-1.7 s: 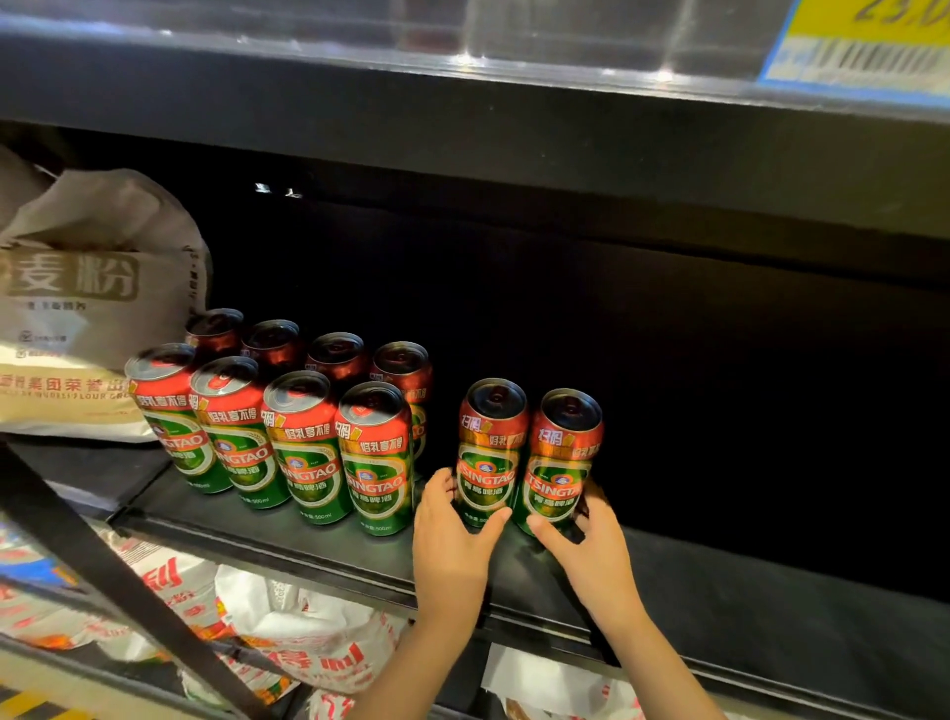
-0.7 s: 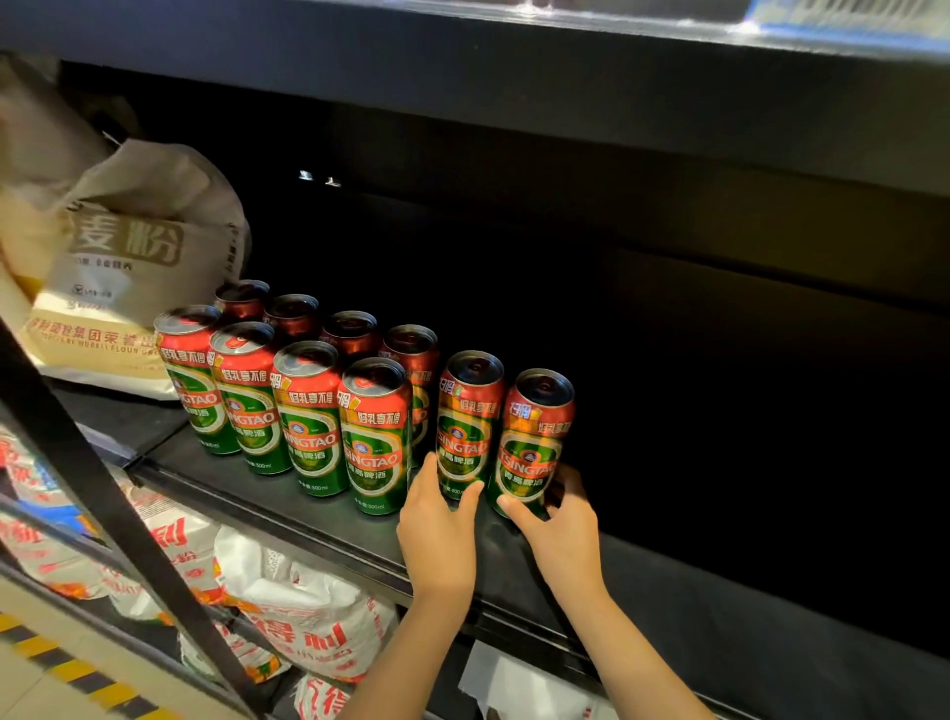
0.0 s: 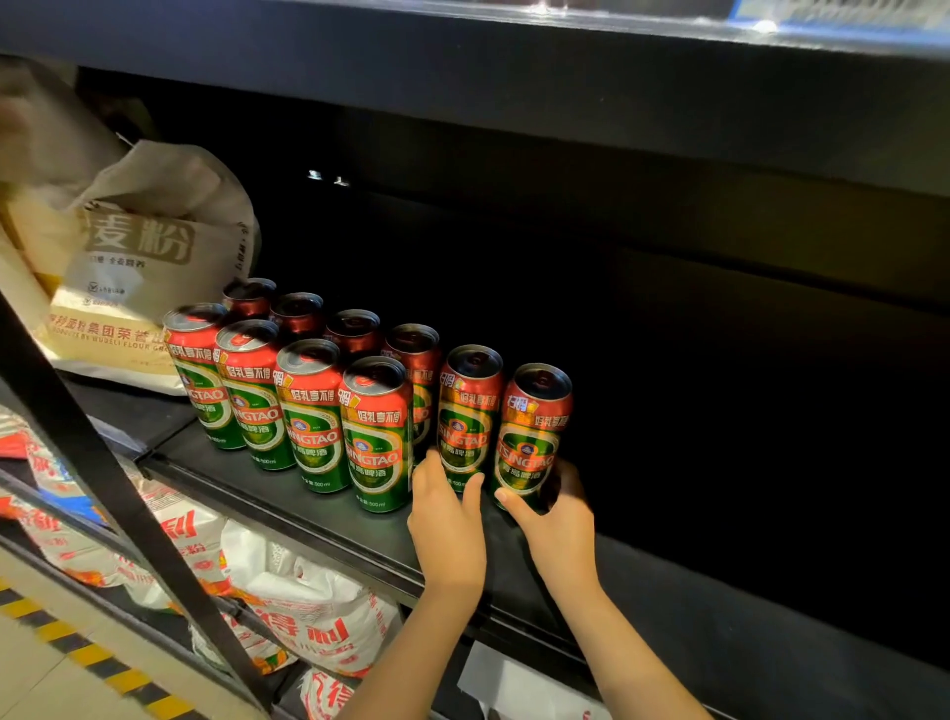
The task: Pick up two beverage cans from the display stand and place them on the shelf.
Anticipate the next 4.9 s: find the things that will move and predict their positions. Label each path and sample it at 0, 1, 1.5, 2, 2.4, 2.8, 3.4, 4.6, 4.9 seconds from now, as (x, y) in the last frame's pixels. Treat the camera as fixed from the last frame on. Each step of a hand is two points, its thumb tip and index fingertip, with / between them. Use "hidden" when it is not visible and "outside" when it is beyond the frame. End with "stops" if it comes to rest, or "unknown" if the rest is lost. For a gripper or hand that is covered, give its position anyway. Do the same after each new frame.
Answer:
left hand: (475, 469)/(441, 449) (474, 503)/(431, 454) (457, 640)/(473, 592) unknown
right hand: (498, 492)/(539, 456) (498, 500)/(532, 469) outside unknown

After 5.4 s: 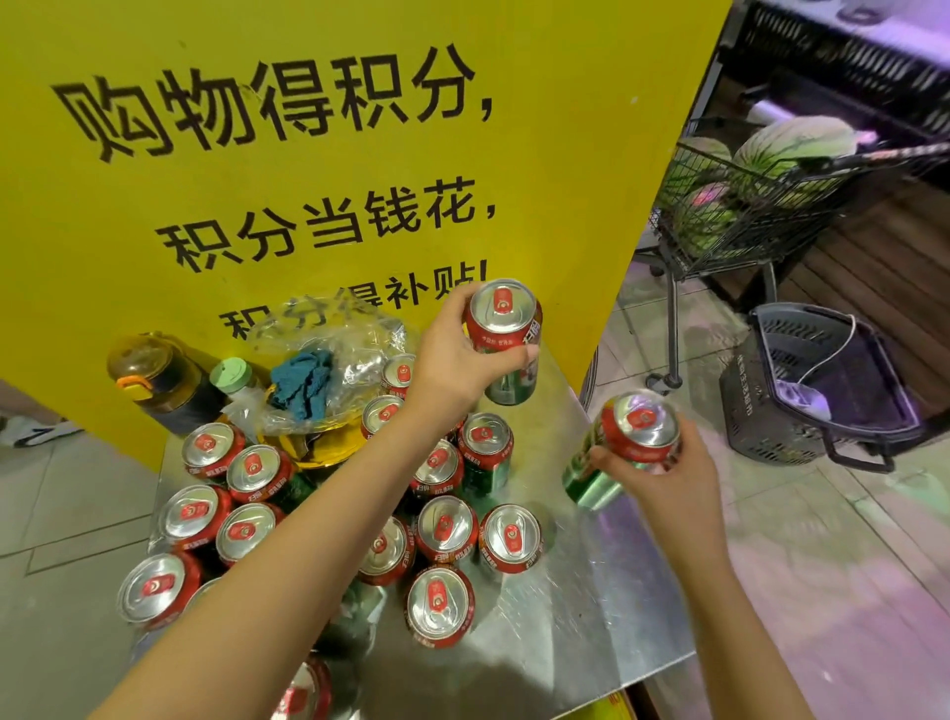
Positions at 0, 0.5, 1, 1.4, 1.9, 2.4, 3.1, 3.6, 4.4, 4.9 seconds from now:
tall green and red Tsingtao can: (505, 340) (65, 635) hidden hidden hidden hidden hidden hidden hidden hidden
tall green and red Tsingtao can: (623, 448) (315, 664) hidden hidden hidden hidden hidden hidden hidden hidden
left hand: (533, 349)/(498, 294) (112, 600)/(49, 477) unknown
right hand: (587, 461)/(631, 408) (255, 700)/(362, 480) unknown

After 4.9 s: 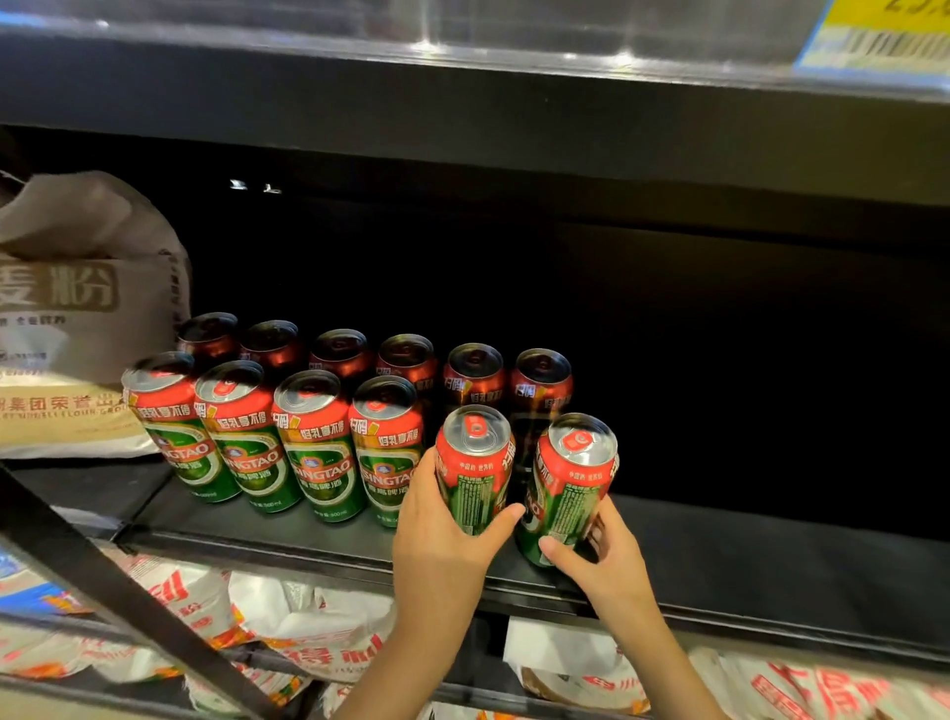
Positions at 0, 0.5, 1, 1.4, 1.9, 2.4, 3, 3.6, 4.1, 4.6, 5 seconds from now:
tall green and red Tsingtao can: (566, 490) (562, 490) (559, 489) (558, 482) (556, 478) (554, 476) (553, 475) (550, 475) (548, 474) (540, 470) (539, 467)
left hand: (528, 508)/(450, 444) (507, 509)/(460, 449) (500, 513)/(465, 449) (491, 516)/(457, 450) (507, 516)/(454, 452) (489, 522)/(455, 457) (500, 540)/(444, 479) (487, 530)/(441, 472) (484, 527)/(435, 478) stops
right hand: (535, 544)/(556, 487) (520, 541)/(558, 496) (518, 538)/(557, 478) (512, 539)/(555, 474) (515, 533)/(549, 479) (514, 537)/(552, 483) (516, 541)/(549, 487) (516, 542)/(545, 492) (514, 540)/(544, 489) (505, 536)/(536, 486) (503, 534)/(541, 482)

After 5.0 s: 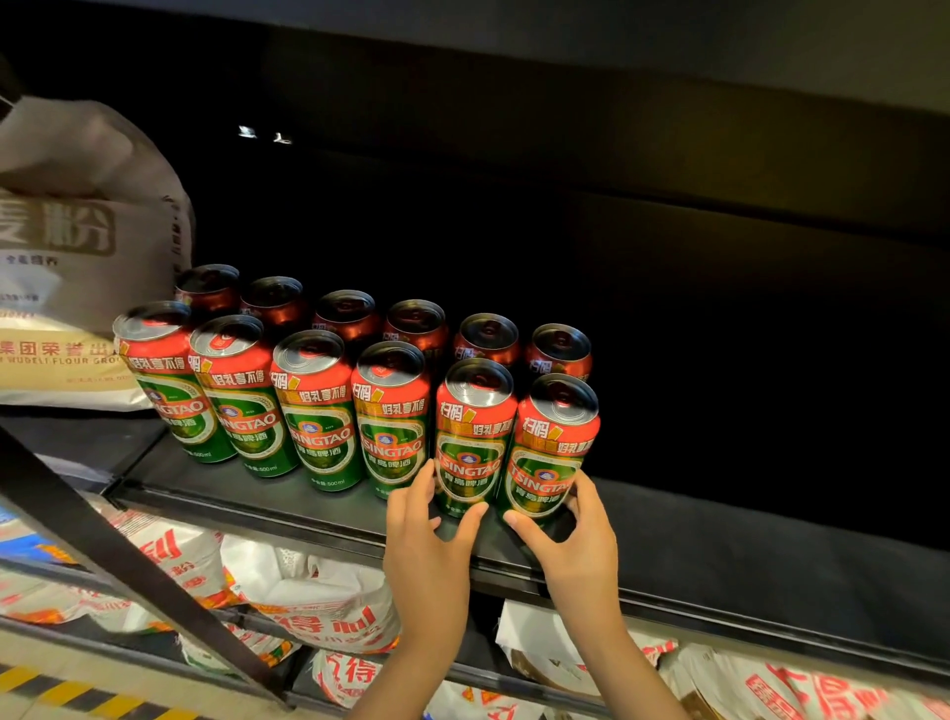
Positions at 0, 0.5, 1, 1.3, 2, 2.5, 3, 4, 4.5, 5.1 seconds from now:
left hand: (483, 504)/(435, 457) (485, 503)/(440, 468) (462, 576)/(448, 506) outside unknown
right hand: (506, 515)/(548, 464) (502, 513)/(550, 461) (574, 643)/(606, 593) outside unknown

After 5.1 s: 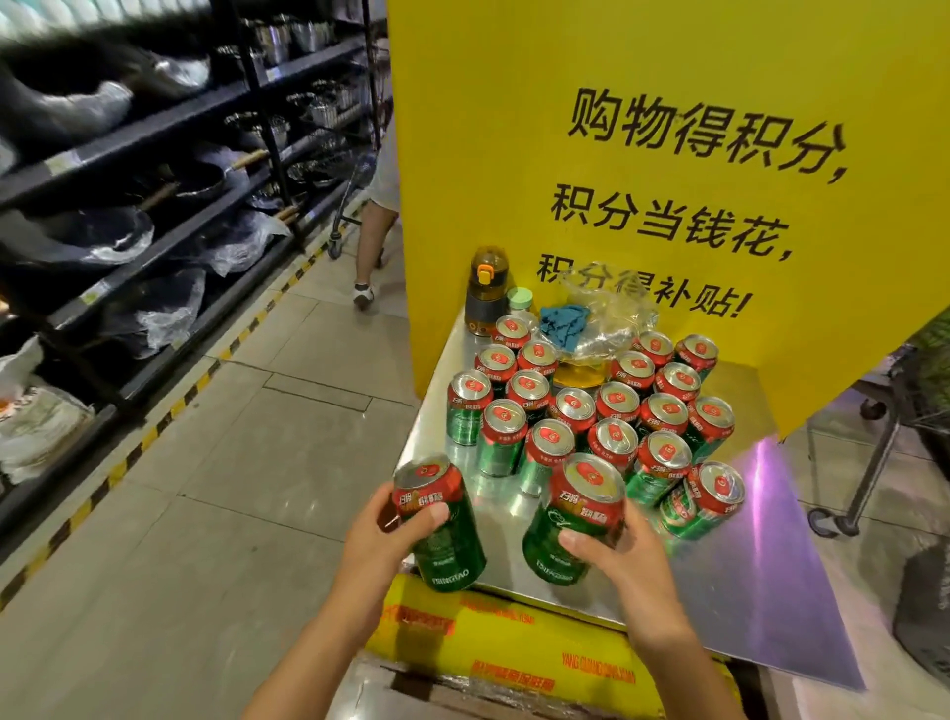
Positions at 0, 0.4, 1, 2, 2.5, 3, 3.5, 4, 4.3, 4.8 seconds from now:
short green and red Tsingtao can: (439, 523) (81, 552) outside outside outside outside outside outside outside outside
short green and red Tsingtao can: (573, 518) (250, 495) outside outside outside outside outside outside outside outside
left hand: (446, 524)/(432, 476) (45, 550)/(69, 496) outside outside outside outside outside outside outside outside
right hand: (544, 547)/(574, 489) (218, 533)/(261, 462) outside outside outside outside outside outside outside outside

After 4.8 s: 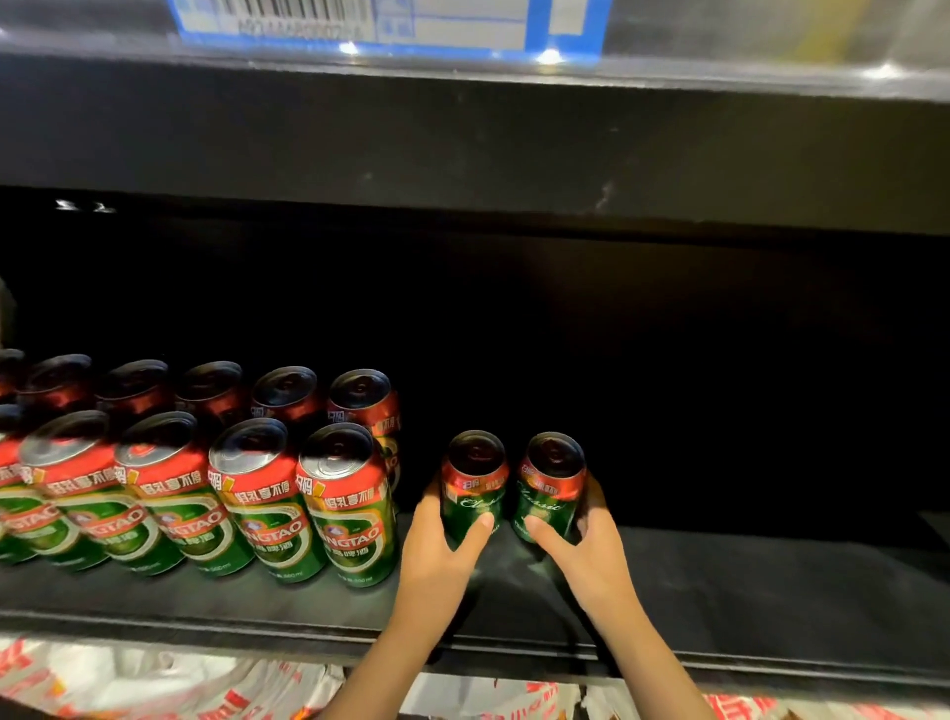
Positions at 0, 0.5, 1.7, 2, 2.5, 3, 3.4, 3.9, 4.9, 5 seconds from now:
short green and red Tsingtao can: (473, 487) (473, 492) (476, 502) (477, 502) (477, 503) (480, 501) (480, 507) (464, 504) (449, 487) (448, 484)
short green and red Tsingtao can: (548, 488) (555, 498) (553, 510) (552, 510) (553, 515) (554, 515) (553, 521) (536, 514) (516, 494) (515, 491)
left hand: (491, 518)/(473, 495) (490, 517)/(462, 493) (502, 533)/(478, 504) (505, 534)/(476, 502) (511, 532)/(476, 500) (499, 533)/(472, 517) (509, 555)/(462, 497) (484, 550)/(439, 498) (470, 525)/(407, 493) (470, 522)/(406, 493)
right hand: (523, 525)/(548, 482) (521, 532)/(558, 483) (522, 536)/(539, 497) (519, 541)/(532, 506) (517, 543)/(544, 501) (515, 544)/(552, 491) (524, 570)/(557, 504) (512, 565)/(539, 510) (492, 547)/(520, 491) (491, 543)/(518, 487)

